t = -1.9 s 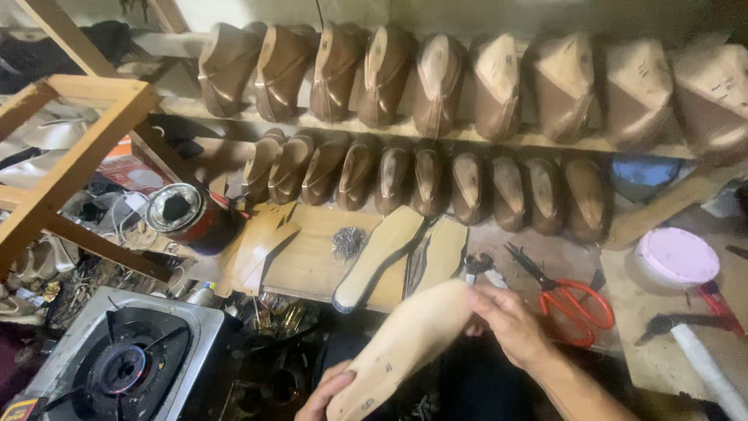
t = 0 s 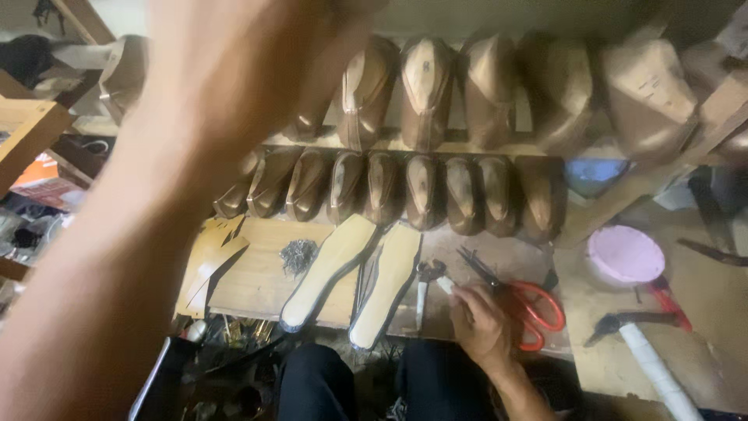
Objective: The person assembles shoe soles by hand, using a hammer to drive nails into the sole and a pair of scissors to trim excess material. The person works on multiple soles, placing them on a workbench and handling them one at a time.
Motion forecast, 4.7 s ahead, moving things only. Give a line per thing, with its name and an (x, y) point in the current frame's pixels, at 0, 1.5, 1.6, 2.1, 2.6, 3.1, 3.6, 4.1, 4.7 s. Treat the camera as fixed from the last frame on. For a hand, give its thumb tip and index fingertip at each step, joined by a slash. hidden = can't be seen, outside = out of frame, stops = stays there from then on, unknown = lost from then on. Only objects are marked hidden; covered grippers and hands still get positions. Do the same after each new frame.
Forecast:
wooden shoe last: hidden (374, 393) (373, 387) (363, 384) (360, 377) (347, 379) (347, 379) (359, 392) (350, 403)
tan insole with dark edge: (330, 269) (346, 237) (382, 216) (410, 373) (394, 372) (369, 374) (369, 374) (367, 388) (352, 418)
right hand: (454, 299)/(456, 287) (341, 245)/(339, 235) (389, 212)/(387, 204) (366, 396)/(358, 383) (371, 401)/(361, 379) (340, 401)/(336, 377) (339, 399)/(335, 377) (375, 408)/(365, 386) (426, 410)/(424, 379)

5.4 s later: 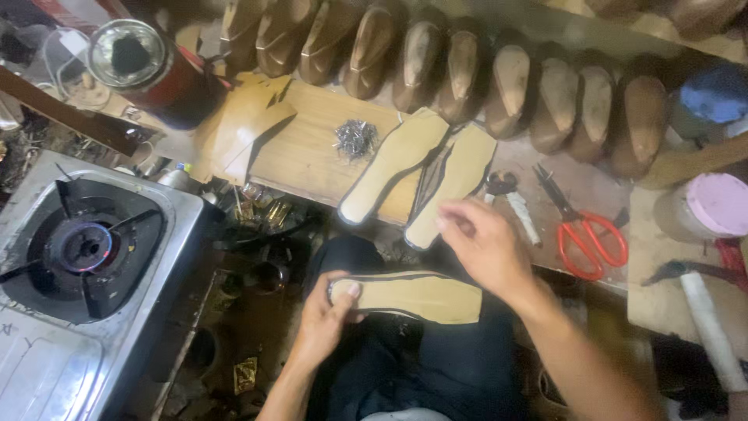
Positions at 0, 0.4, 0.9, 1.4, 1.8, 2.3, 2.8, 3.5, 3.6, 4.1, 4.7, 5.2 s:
wooden shoe last: (400, 297) (404, 292) (405, 291) (411, 296) (412, 289) (415, 288) (402, 290) stops
tan insole with dark edge: (407, 297) (413, 295) (414, 291) (419, 288) (424, 281) (430, 278) (408, 286) (410, 287) (410, 287) (412, 287) (413, 286) (406, 286)
hammer with white wrapped handle: (705, 315) (705, 315) (705, 315) (705, 315) (705, 315) (705, 315) (705, 315) (680, 274) (598, 288) (370, 306) (382, 327) (450, 282)
small metal nail: hidden hidden (363, 164) (339, 272) (339, 275) hidden hidden hidden hidden hidden hidden hidden
left hand: (353, 289)/(351, 278) (358, 283)/(357, 275) (362, 277)/(360, 269) (364, 275)/(360, 264) (362, 277)/(359, 263) (358, 280)/(354, 270) (365, 273)/(360, 267) (359, 272)/(354, 261) (357, 271)/(352, 260) (353, 277)/(354, 264) (358, 275)/(357, 267) (358, 273)/(356, 265)
right hand: (442, 225)/(442, 207) (374, 142)/(376, 138) (364, 168)/(366, 169) (343, 273)/(346, 271) (342, 272)/(351, 269) (342, 280)/(350, 275) (436, 264)/(437, 247) (668, 295)/(681, 276) (584, 306)/(591, 286) (386, 330)/(383, 305) (389, 348)/(381, 316) (456, 305)/(460, 273)

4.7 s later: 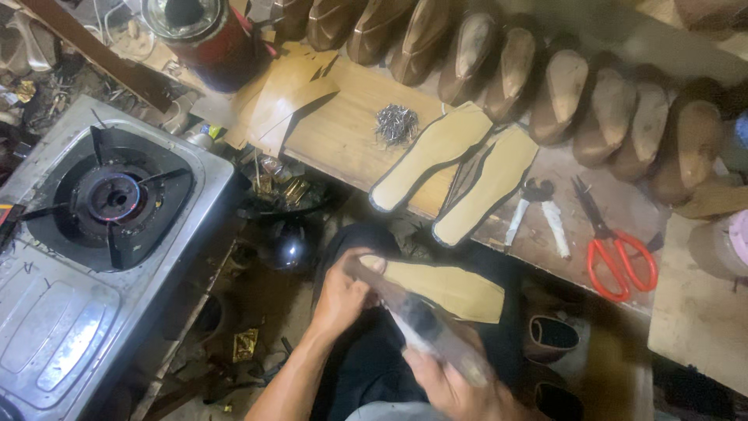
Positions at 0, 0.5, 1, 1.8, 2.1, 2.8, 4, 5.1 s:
wooden shoe last: (425, 291) (420, 291) (419, 294) (422, 345) (428, 340) (405, 328) (439, 333) (433, 333)
tan insole with dark edge: (432, 287) (425, 285) (425, 291) (424, 341) (431, 336) (407, 325) (445, 332) (437, 332)
hammer with white wrapped handle: (418, 327) (485, 290) (646, 269) (653, 284) stops
small metal nail: hidden hidden hidden hidden hidden hidden (434, 114) (455, 300)
left hand: (379, 268)/(377, 259) (380, 265)/(377, 257) (368, 274)/(368, 262) (412, 351)/(416, 305) (424, 342)/(429, 306) (402, 290)/(408, 277) (462, 298)/(459, 288) (455, 306)/(461, 293)
right hand: (410, 346)/(405, 314) (478, 313)/(486, 282) (620, 292)/(636, 271) (432, 353)/(438, 313) (437, 347)/(439, 309) (433, 165)/(435, 152) (436, 129)/(433, 118) (464, 307)/(466, 303)

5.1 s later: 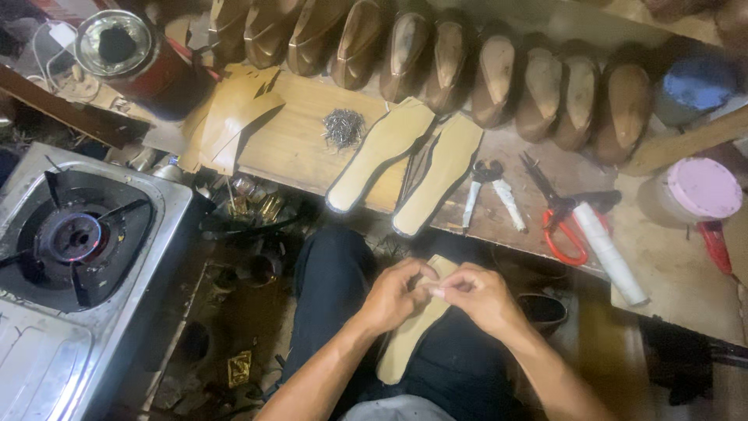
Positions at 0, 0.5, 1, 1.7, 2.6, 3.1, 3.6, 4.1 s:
wooden shoe last: (411, 322) (411, 319) (411, 319) (409, 318) (408, 317) (414, 307) (352, 333) (347, 335)
tan insole with dark edge: (415, 320) (415, 316) (414, 317) (413, 317) (411, 314) (426, 291) (340, 315) (338, 314)
hammer with white wrapped handle: (603, 241) (603, 241) (596, 242) (464, 315) (473, 306) (647, 252) (669, 289) (669, 289)
left hand: (429, 292)/(433, 279) (423, 288)/(427, 285) (423, 286)/(426, 281) (424, 288)/(427, 279) (432, 297)/(423, 268) (441, 315)/(421, 253) (357, 306)/(363, 284) (342, 295)/(347, 276)
right hand: (440, 293)/(443, 289) (517, 264)/(523, 259) (587, 264)/(605, 237) (471, 338)/(475, 316) (493, 331)/(493, 311) (652, 282)/(664, 255) (582, 247)/(588, 233) (564, 230)/(574, 223)

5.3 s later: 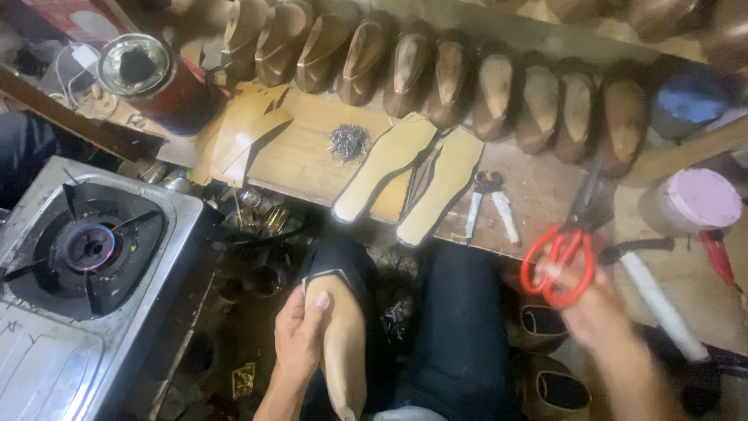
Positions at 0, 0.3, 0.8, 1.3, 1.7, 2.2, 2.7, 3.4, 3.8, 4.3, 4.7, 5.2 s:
wooden shoe last: (339, 345) (356, 346) (361, 359) (361, 367) (370, 372) (381, 374) (398, 371) (321, 295) (269, 295) (265, 321) (258, 336) (271, 342)
tan insole with dark edge: (331, 322) (348, 322) (358, 334) (360, 342) (372, 348) (378, 350) (396, 347) (340, 264) (291, 265) (288, 286) (283, 299) (292, 307)
red-handled scissors: (568, 243) (445, 341) (419, 368) (425, 371) (421, 362) (429, 355) (464, 315) (475, 315) (438, 355) (436, 360) (443, 376) (434, 374)
left hand: (325, 296)/(332, 282) (324, 292)/(339, 273) (323, 306)/(345, 287) (322, 315)/(344, 295) (338, 322)/(352, 300) (350, 325)/(367, 307) (384, 324)/(400, 303) (403, 350)/(406, 312) (350, 322)/(347, 295) (356, 356)/(359, 327) (353, 377)/(366, 354) (360, 389)/(369, 363)
right hand: (547, 272)/(544, 254) (431, 376)/(438, 350) (417, 379)/(421, 348) (418, 387)/(432, 372) (416, 380)/(430, 362) (420, 372)/(433, 356) (431, 339)/(445, 324) (439, 323)/(435, 321) (423, 375)/(441, 357) (426, 378)/(434, 356) (430, 390)/(449, 379) (421, 388)/(443, 380)

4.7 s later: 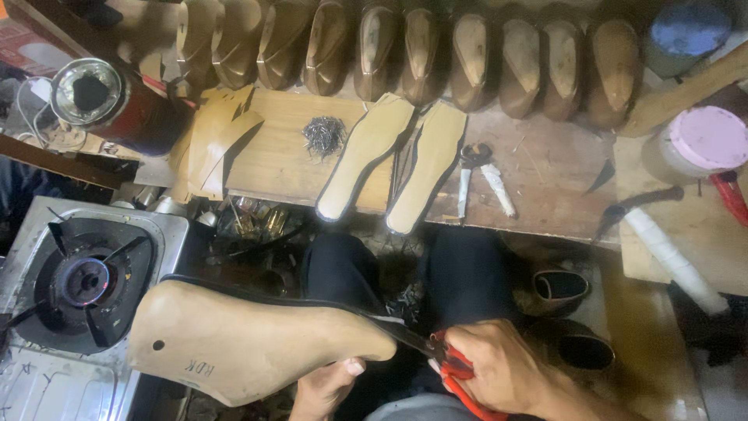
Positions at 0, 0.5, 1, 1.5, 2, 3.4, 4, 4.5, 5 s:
wooden shoe last: (257, 339) (274, 343) (404, 322) (372, 335) (367, 371) (382, 382) (382, 385) (378, 373) (349, 312)
tan insole with dark edge: (278, 299) (291, 305) (323, 299) (357, 293) (375, 326) (394, 334) (395, 336) (386, 325) (334, 268)
red-handled scissors: (444, 357) (435, 356) (499, 284) (473, 313) (439, 346) (462, 352) (473, 353) (526, 240) (555, 178)
left hand: (358, 367)/(370, 342) (369, 376)/(375, 350) (408, 390)/(411, 345) (298, 319)/(292, 298) (380, 335)/(381, 319) (410, 361)/(410, 340) (411, 364)/(409, 344) (400, 350)/(401, 334) (340, 283)/(340, 269)
right hand: (436, 370)/(454, 357) (427, 369)/(448, 359) (480, 303)/(462, 274) (453, 309)/(450, 313) (431, 360)/(437, 332) (465, 372)/(456, 339) (476, 363)/(476, 342) (507, 248)/(538, 235) (469, 266)/(473, 240)

